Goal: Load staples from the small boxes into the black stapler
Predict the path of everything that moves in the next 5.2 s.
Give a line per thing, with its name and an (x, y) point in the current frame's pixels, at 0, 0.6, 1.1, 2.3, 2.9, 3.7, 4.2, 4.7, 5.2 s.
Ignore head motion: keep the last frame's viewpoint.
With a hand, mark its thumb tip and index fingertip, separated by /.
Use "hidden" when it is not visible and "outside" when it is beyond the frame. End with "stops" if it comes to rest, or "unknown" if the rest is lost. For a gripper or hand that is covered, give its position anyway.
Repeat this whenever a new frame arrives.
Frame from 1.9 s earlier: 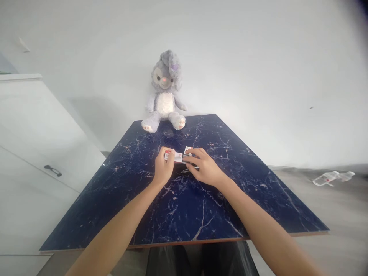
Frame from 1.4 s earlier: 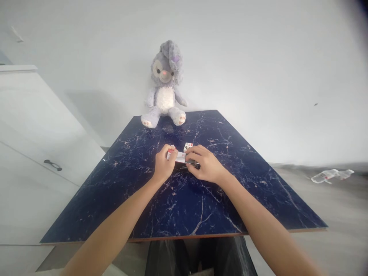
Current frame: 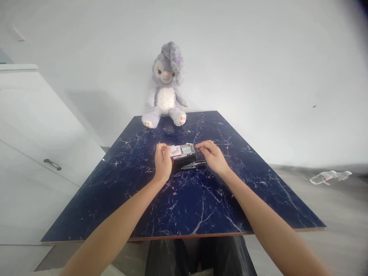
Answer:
red and white staple box: (178, 151) (179, 152) (180, 152) (163, 147) (169, 150) stops
silver strip of staples: (187, 150) (187, 149) (189, 151) hidden hidden (212, 144) (196, 160) hidden hidden
left hand: (168, 147)/(169, 150) (169, 148)/(172, 150) (172, 148)/(173, 150) (165, 144)/(163, 144) (172, 150)/(171, 148) (185, 164)/(188, 154) stops
right hand: (202, 148)/(196, 148) (204, 146)/(204, 144) (196, 149)/(196, 150) (204, 152)/(199, 147) (200, 156)/(196, 153) (213, 142)/(215, 142) (198, 160)/(195, 160) stops

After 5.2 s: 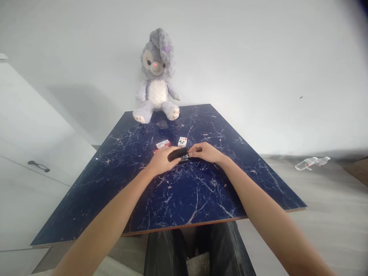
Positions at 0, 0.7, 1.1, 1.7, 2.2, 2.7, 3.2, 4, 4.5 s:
silver strip of staples: hidden (191, 148) (197, 142) (197, 141) (198, 144) (202, 144) (191, 151) hidden hidden
right hand: (190, 155)/(189, 154) (192, 144)/(190, 147) (198, 140)/(198, 138) (196, 143)/(195, 138) (201, 145)/(197, 143) (204, 144)/(204, 144) (195, 150)/(193, 151) (191, 154)/(190, 154) (199, 149)/(195, 145)

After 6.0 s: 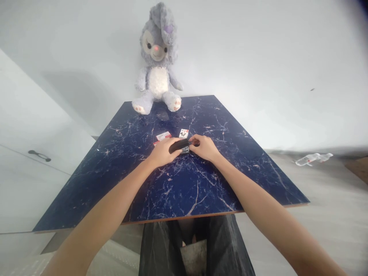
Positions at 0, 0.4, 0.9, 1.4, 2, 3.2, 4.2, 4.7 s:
black stapler with orange tab: (179, 145) (180, 145) (181, 144) (188, 153) (187, 152) (187, 149) stops
red and white staple box: hidden hidden hidden (177, 144) (173, 145) (166, 153) (171, 155) (171, 157)
left hand: (180, 150)/(183, 140) (181, 150)/(183, 140) (184, 149)/(184, 139) (174, 142)/(179, 137) (173, 149)/(180, 142) (170, 165)/(176, 143) (172, 166)/(179, 145) (171, 151)/(175, 140)
right hand: (192, 146)/(190, 143) (191, 146)/(188, 143) (192, 143)/(189, 143) (197, 139)/(190, 139) (197, 142)/(188, 139) (184, 145)/(184, 136) stops

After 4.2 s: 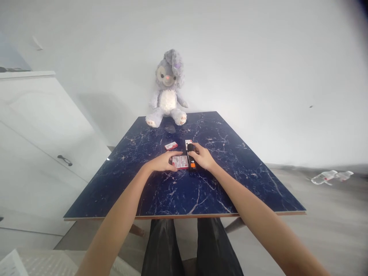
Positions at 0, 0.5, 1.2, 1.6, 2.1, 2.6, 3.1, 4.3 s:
red and white staple box: (171, 146) (172, 145) (172, 150) (169, 155) (177, 160) (182, 158) (185, 161) (186, 163)
red and white staple box: (177, 162) (176, 163) (176, 163) (176, 163) (178, 167) (183, 165) (186, 168) (186, 170)
red and white staple box: (183, 161) (183, 161) (183, 161) (183, 161) (183, 161) (183, 161) (187, 171) (186, 173)
small white box with black print: (189, 143) (189, 143) (189, 143) (189, 143) (189, 143) (189, 143) (189, 143) (182, 152)
left hand: (178, 171)/(184, 153) (177, 157)/(181, 149) (172, 155)/(175, 151) (169, 159)/(175, 151) (177, 172)/(182, 159) (185, 169)/(184, 157) (186, 173)/(188, 151) (178, 152)/(181, 147)
right hand: (190, 152)/(189, 146) (190, 152)/(189, 146) (191, 152)/(190, 145) (194, 150)/(192, 144) (193, 150)/(191, 145) (190, 152)/(190, 145) (190, 152)/(189, 145) (186, 140)/(182, 144)

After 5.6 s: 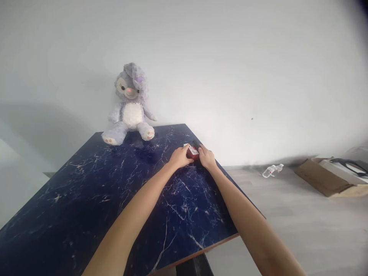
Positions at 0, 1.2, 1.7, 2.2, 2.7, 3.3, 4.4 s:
black stapler with orange tab: (198, 154) (197, 152) (197, 152) (196, 146) (194, 146) (191, 146) (100, 172)
red and white staple box: (193, 151) (188, 151) (188, 151) (188, 151) (188, 151) (184, 152) (95, 170)
red and white staple box: (194, 156) (190, 156) (190, 156) (190, 156) (190, 156) (186, 157) hidden
red and white staple box: (194, 159) (190, 159) (190, 159) (190, 159) (190, 159) (187, 160) hidden
small white box with black print: (187, 146) (185, 147) (185, 147) (185, 147) (185, 147) (182, 147) (105, 162)
left hand: (194, 161)/(190, 145) (128, 173)/(130, 167) (133, 176)/(136, 171) (133, 176)/(136, 171) (133, 175)/(138, 171) (135, 177)/(139, 170) (90, 169)/(96, 167)
right hand: (200, 147)/(197, 144) (162, 164)/(161, 162) (161, 169)/(159, 166) (195, 146)/(199, 143) (195, 148)/(197, 149) (193, 149)/(194, 147) (106, 185)/(104, 178)

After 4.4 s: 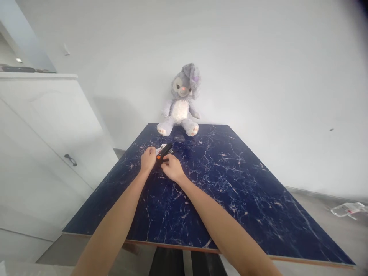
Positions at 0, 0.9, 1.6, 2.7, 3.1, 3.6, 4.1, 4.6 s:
red and white staple box: (158, 151) (156, 148) (155, 149) (144, 148) (143, 147) (161, 144) (184, 159) (184, 160)
left hand: (153, 149)/(156, 149) (152, 150)/(154, 148) (152, 153)/(151, 147) (145, 151)/(142, 147) (142, 150)/(139, 146) (155, 147)/(156, 142) (176, 158)/(178, 155) (179, 160)/(177, 159)
right hand: (164, 164)/(163, 158) (172, 158)/(171, 150) (172, 157)/(171, 148) (176, 156)/(173, 153) (182, 151)/(180, 149) (181, 152)/(181, 152) (196, 156)/(195, 157) (193, 159)/(194, 160)

